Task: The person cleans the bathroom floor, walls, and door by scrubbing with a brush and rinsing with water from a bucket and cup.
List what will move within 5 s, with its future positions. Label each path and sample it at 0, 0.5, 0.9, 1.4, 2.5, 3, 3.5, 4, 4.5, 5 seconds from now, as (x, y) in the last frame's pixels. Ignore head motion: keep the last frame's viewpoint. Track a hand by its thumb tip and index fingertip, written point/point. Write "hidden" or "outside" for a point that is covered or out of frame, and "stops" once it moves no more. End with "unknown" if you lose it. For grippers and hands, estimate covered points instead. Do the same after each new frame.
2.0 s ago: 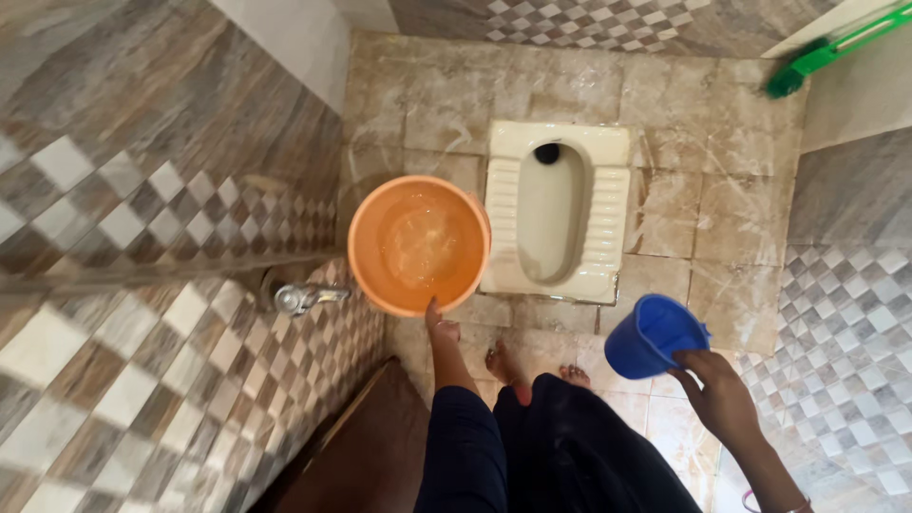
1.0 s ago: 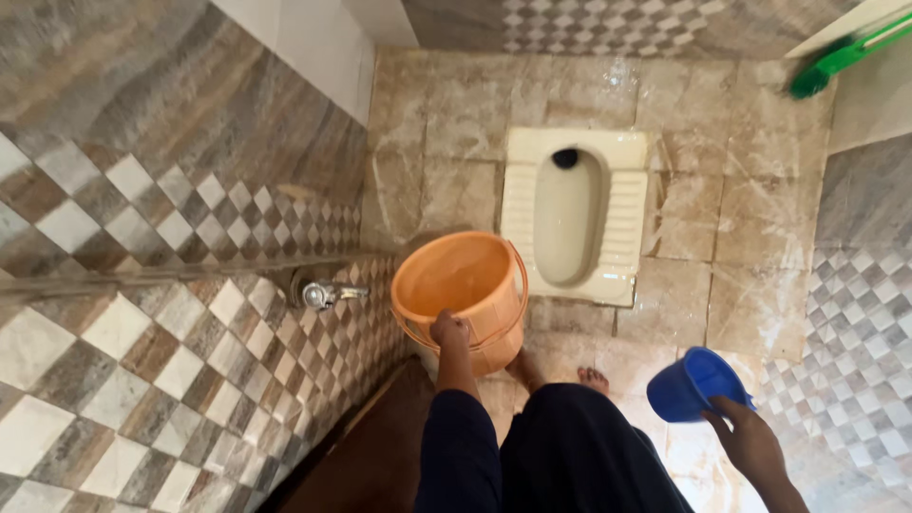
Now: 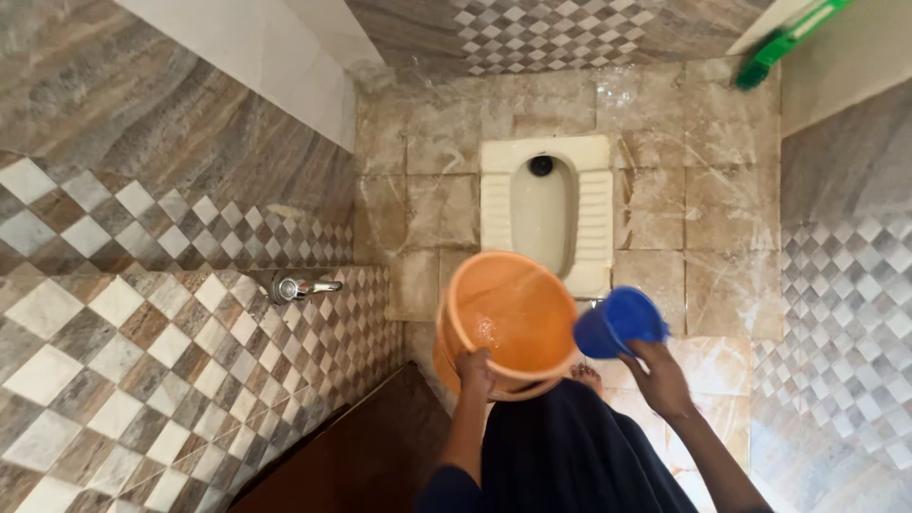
orange plastic bucket: (506, 326) (640, 401) (652, 403) (544, 382) (622, 443) outside outside outside outside outside
blue plastic mug: (618, 323) (602, 390) (655, 382) outside outside outside outside outside outside outside
left hand: (486, 346)/(476, 344) (596, 420)/(589, 410) (595, 405)/(593, 395) (517, 380)/(505, 369) (585, 428)/(580, 419) (678, 497)/(674, 484) outside outside outside outside
right hand: (621, 359)/(627, 347) (593, 375)/(593, 364) (666, 381)/(667, 370) outside outside outside outside outside outside outside

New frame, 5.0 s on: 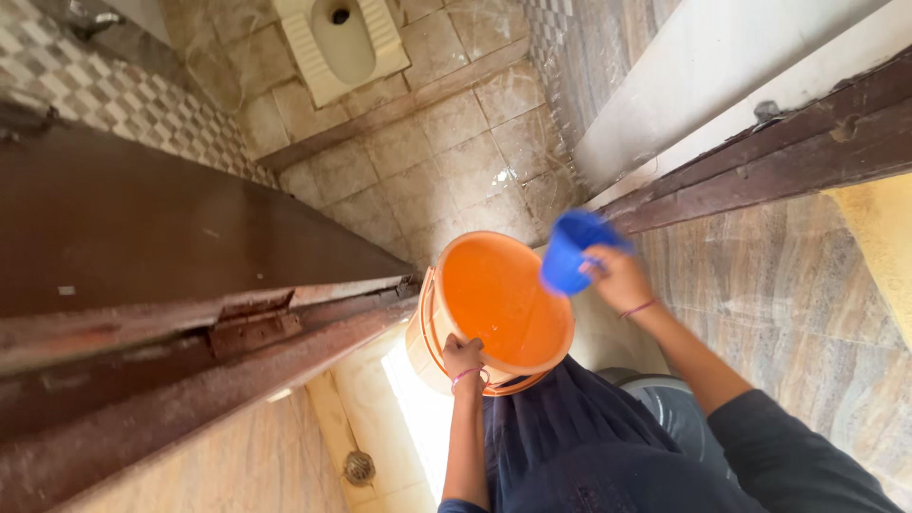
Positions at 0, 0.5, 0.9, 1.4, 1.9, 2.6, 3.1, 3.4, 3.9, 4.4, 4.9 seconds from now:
orange plastic bucket: (493, 313) (523, 347) (489, 386) (422, 451) (425, 476) (499, 451) (506, 455) (483, 457) (452, 467) (491, 480) outside
blue plastic mug: (581, 251) (503, 358) (510, 356) (638, 319) (626, 324) (520, 463) (485, 435) (564, 368) (626, 274) (518, 477) (498, 465)
left hand: (479, 341)/(471, 346) (497, 394)/(492, 393) (468, 427)/(462, 431) (405, 486)/(394, 496) (402, 502)/outside (468, 474)/(462, 474) (471, 483)/(466, 477) (459, 483)/(453, 483) (432, 498)/(422, 505) (469, 511)/outside outside
right hand: (582, 267)/(584, 256) (495, 364)/(493, 357) (526, 347)/(530, 350) (633, 352)/(640, 348) (633, 315)/(636, 310) (514, 448)/(518, 438) (496, 451)/(495, 444) (559, 355)/(559, 343) (603, 272)/(593, 252) (522, 471)/(513, 452) (485, 489)/(483, 473)

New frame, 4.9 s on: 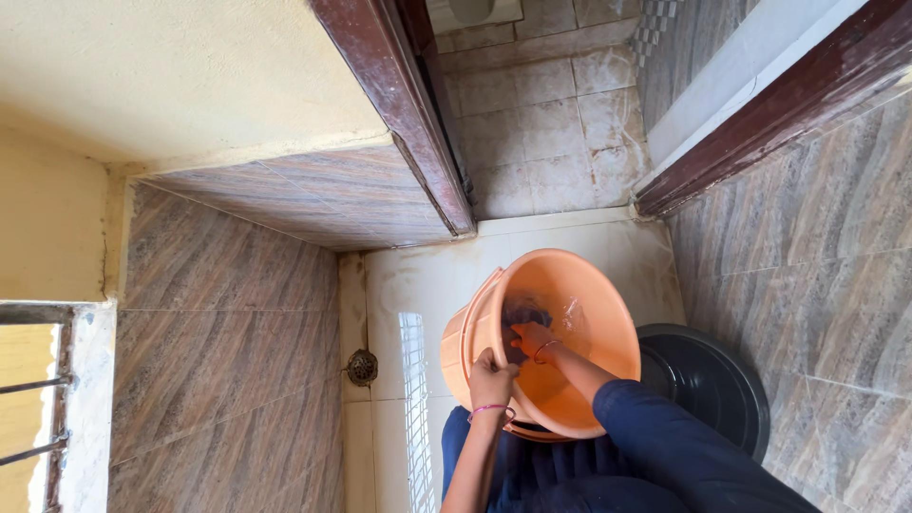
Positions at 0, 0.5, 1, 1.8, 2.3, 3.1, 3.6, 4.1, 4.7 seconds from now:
orange plastic bucket: (546, 343) (493, 367) (486, 412) outside outside outside outside outside outside
blue plastic mug: (524, 325) (740, 255) outside outside outside outside outside outside outside
left hand: (512, 367)/(507, 365) (466, 386)/(459, 387) (450, 404)/(439, 403) outside/(512, 510) outside outside outside outside outside
right hand: (506, 342)/(507, 330) (728, 275)/(742, 261) outside outside outside outside outside outside outside

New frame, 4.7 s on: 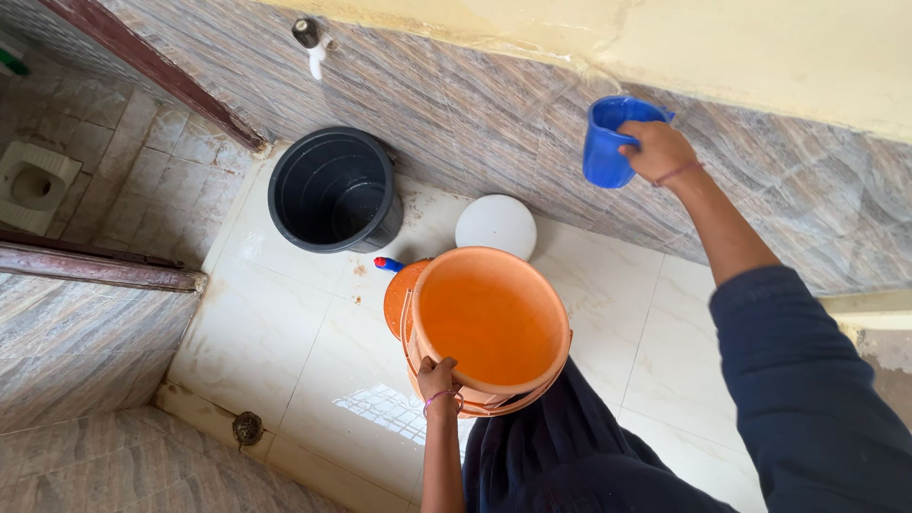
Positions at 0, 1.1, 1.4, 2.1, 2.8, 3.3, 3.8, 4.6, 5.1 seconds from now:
orange plastic bucket: (486, 331) (563, 384) (642, 372) (694, 350) (668, 351) (726, 340) (751, 350) (733, 369) (806, 406)
blue plastic mug: (618, 141) (667, 296) (610, 390) (725, 324) outside outside outside (849, 387) (676, 390)
left hand: (452, 358)/(444, 366) (533, 396)/(524, 406) (606, 392)/(596, 402) (658, 366)/(647, 371) (638, 360)/(627, 365) (681, 350)/(671, 349) (703, 354)/(692, 350) (695, 379)/(683, 377) (749, 429)/(740, 426)
right hand: (623, 154)/(619, 141) (669, 280)/(656, 271) (609, 380)/(605, 374) (738, 326)/(730, 314) outside outside outside (851, 411)/(846, 397) (676, 376)/(674, 368)

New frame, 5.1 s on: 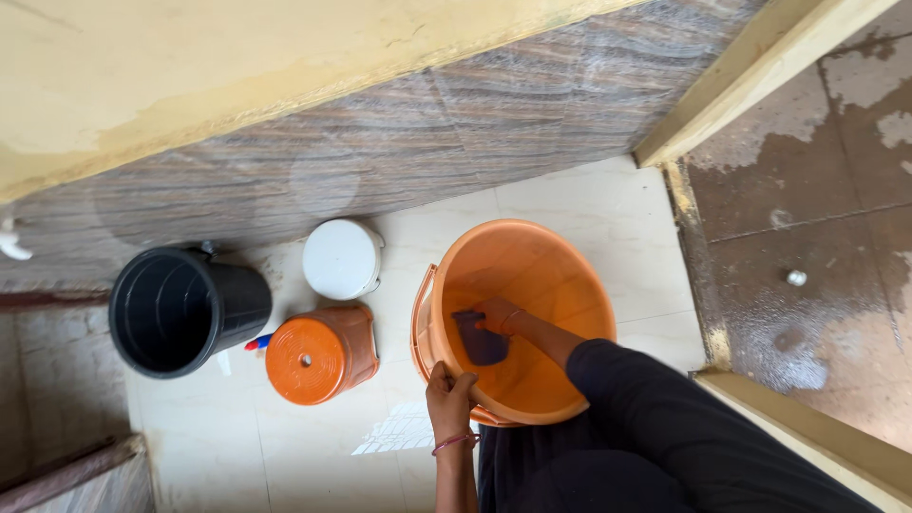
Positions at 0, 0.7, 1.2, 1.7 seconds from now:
orange plastic bucket: (514, 323) (504, 386) (550, 395) (610, 341)
blue plastic mug: (482, 336) (741, 249) (812, 198) (801, 171)
left hand: (474, 372)/(465, 374) (494, 427)/(486, 433) (556, 471)/(544, 474) (615, 414)/(607, 416)
right hand: (473, 326)/(475, 317) (773, 279)/(761, 274) (816, 212)/(812, 216) (843, 187)/(824, 188)

